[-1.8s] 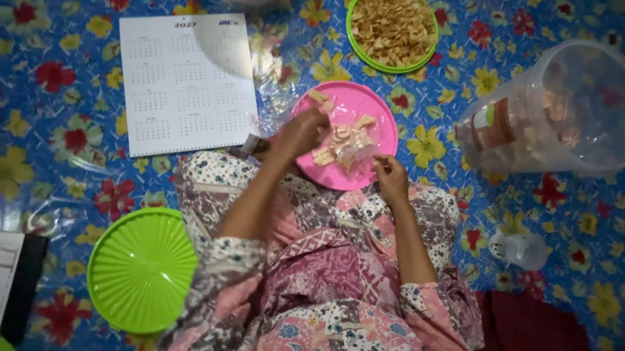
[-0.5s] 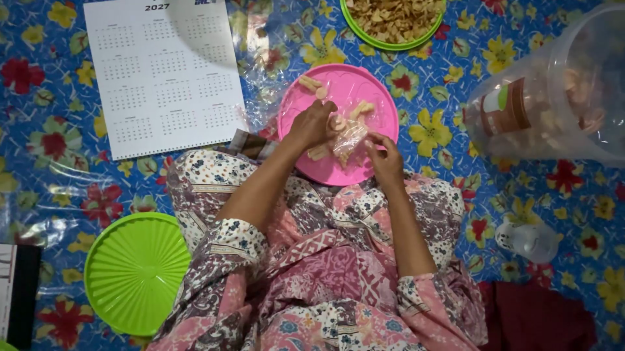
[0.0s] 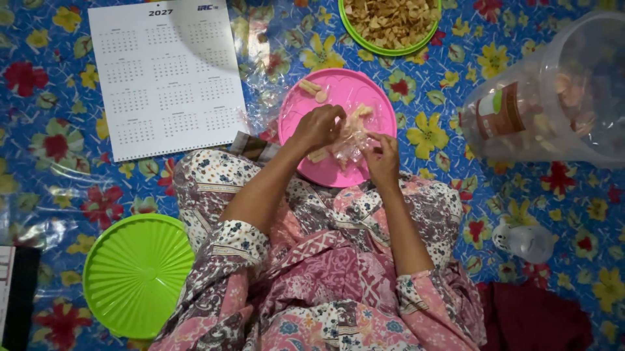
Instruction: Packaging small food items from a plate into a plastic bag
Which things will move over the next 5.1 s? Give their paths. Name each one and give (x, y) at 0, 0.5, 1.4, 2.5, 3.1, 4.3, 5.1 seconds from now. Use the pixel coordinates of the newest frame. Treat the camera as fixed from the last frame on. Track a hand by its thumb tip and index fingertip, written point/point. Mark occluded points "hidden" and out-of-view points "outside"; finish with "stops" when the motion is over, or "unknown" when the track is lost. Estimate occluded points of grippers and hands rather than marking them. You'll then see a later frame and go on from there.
small clear plastic bag with snack pieces: (352, 143) (355, 147) (358, 157) (353, 152) (354, 150) (354, 148) (359, 140)
left hand: (340, 127)/(343, 119) (341, 143)/(342, 131) (366, 155)/(367, 144) (360, 141)/(351, 142) (357, 137)/(344, 142) (356, 125)/(341, 138) (358, 147)/(353, 138)
right hand: (359, 150)/(367, 136) (368, 151)/(369, 148) (367, 152)/(366, 146) (360, 149)/(359, 152) (363, 153)/(364, 155) (371, 146)/(369, 150) (397, 128)/(395, 132)

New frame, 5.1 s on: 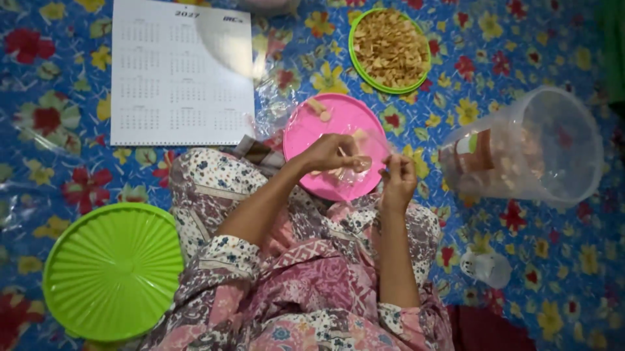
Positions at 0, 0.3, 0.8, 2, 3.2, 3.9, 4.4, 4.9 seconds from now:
small clear plastic bag with snack pieces: (359, 161) (357, 160) (350, 164) (353, 167) (349, 169) (348, 169) (349, 169) (354, 176)
left hand: (359, 167)/(354, 159) (360, 159)/(359, 141) (357, 141)/(352, 145) (336, 133)/(332, 139) (324, 156)/(321, 155) (327, 174)/(324, 163) (324, 169)/(325, 155) (346, 183)/(345, 180)
right hand: (395, 155)/(393, 158) (388, 154)/(385, 157) (371, 158)/(368, 162) (396, 178)/(394, 183) (362, 177)/(367, 174) (363, 176)/(366, 173) (376, 180)/(377, 178) (354, 186)/(354, 182)

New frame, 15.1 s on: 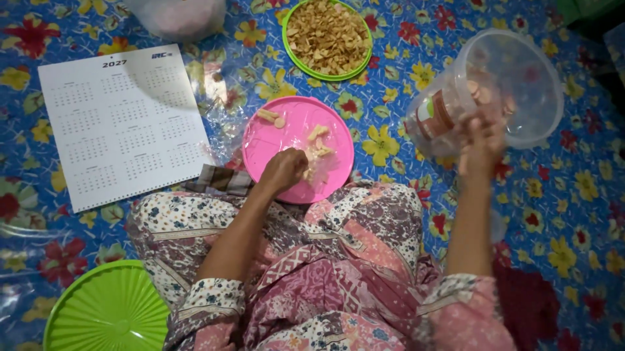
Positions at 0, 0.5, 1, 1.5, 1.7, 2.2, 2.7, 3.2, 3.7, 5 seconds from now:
left hand: (302, 168)/(304, 167) (279, 143)/(277, 138) (287, 170)/(286, 162) (285, 170)/(283, 154) (292, 155)/(292, 146) (316, 175)/(315, 173) (316, 176)/(315, 178) (305, 168)/(306, 172) (303, 167)/(304, 169) (320, 185)/(311, 177)
right hand: (475, 118)/(481, 112) (344, 168)/(345, 160) (317, 174)/(321, 164) (328, 165)/(328, 161) (329, 165)/(329, 162) (321, 175)/(322, 171) (323, 177)/(325, 177) (323, 171)/(325, 171) (325, 170)/(326, 171) (320, 177)/(324, 177)

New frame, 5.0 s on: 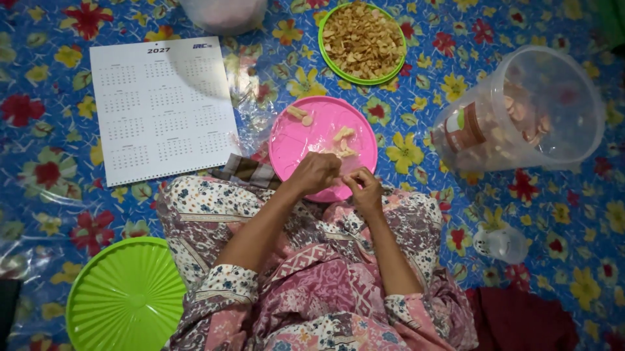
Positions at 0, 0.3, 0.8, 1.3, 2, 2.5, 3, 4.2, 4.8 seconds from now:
small clear plastic bag with snack pieces: (346, 168) (344, 169) (342, 168) (342, 168) (345, 171) (341, 168) (344, 168) (334, 168) (333, 166)
left hand: (342, 185)/(334, 177) (337, 171)/(333, 172) (331, 168)/(330, 169) (330, 166)/(327, 167) (343, 170)/(333, 166) (338, 152)/(331, 147) (336, 153)/(332, 154) (308, 179)/(309, 165) (306, 178)/(308, 164)
right hand: (343, 177)/(347, 178) (343, 174)/(347, 176) (345, 173)/(349, 175) (349, 172)/(351, 174) (355, 173)/(356, 174) (487, 148)/(490, 151) (591, 143)/(604, 126) (335, 181)/(344, 169) (340, 174)/(346, 170)

